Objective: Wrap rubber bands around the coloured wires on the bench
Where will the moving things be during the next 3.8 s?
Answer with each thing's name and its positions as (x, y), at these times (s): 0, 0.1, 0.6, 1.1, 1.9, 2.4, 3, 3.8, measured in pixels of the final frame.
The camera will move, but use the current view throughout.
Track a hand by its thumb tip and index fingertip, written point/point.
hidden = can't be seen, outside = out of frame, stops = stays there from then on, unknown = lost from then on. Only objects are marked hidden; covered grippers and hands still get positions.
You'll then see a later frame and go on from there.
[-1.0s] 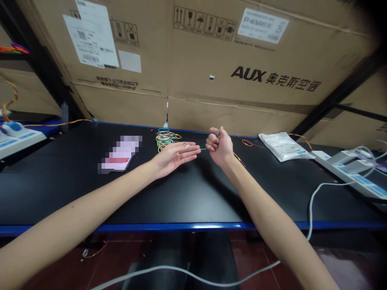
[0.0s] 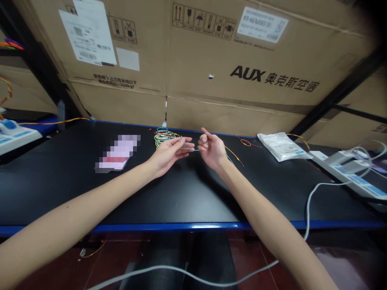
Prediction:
thin green wire: (197, 150) (196, 150) (193, 150) (193, 143) (182, 156) (187, 157) (184, 157) (185, 161)
left hand: (187, 139)/(190, 141) (188, 139)/(190, 142) (188, 138)/(191, 142) (177, 134)/(184, 134) (180, 145)/(180, 150) (185, 148)/(182, 155) (182, 150)/(176, 156) (181, 154)/(176, 159)
right hand: (205, 134)/(204, 130) (204, 133)/(205, 133) (197, 135)/(195, 128) (203, 129)/(205, 128) (188, 144)/(186, 137) (189, 145)/(183, 146) (188, 148)/(182, 150) (188, 151)/(181, 155)

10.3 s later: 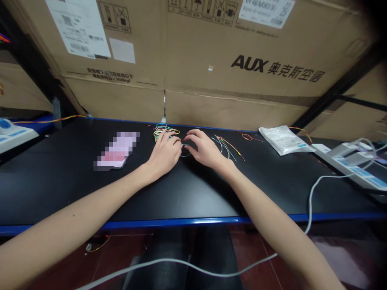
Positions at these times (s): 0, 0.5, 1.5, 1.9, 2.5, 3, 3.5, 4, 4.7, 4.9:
thin green wire: (186, 151) (187, 154) (188, 154) (186, 151) (186, 145) stops
left hand: (181, 147)/(182, 147) (181, 149)/(182, 149) (182, 150)/(183, 150) (180, 146)/(181, 148) (190, 154)/(187, 140) (189, 152)/(188, 141) (188, 153)/(188, 143) (188, 152)/(187, 141) stops

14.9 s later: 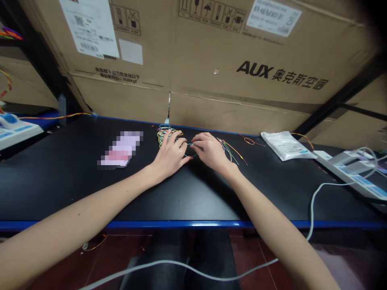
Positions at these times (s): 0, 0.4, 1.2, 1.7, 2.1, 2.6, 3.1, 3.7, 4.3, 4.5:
thin green wire: (190, 150) (191, 150) (191, 150) (191, 148) (191, 150) (192, 149) (190, 146) (190, 146) (205, 137) (205, 140)
left hand: (191, 157)/(189, 148) (191, 157)/(189, 148) (191, 156)/(189, 146) (191, 155)/(189, 145) (190, 156)/(189, 146) (190, 155)/(190, 145) (191, 154)/(189, 145) (190, 154)/(190, 143) (190, 150)/(188, 132) (189, 151)/(188, 133)
right hand: (191, 145)/(189, 149) (192, 145)/(190, 152) (192, 145)/(190, 150) (191, 146)/(191, 145) (192, 146)/(190, 151) (194, 140)/(192, 150) (193, 143)/(191, 144) (191, 142)/(189, 144) (209, 129)/(207, 135) (206, 134)/(203, 134)

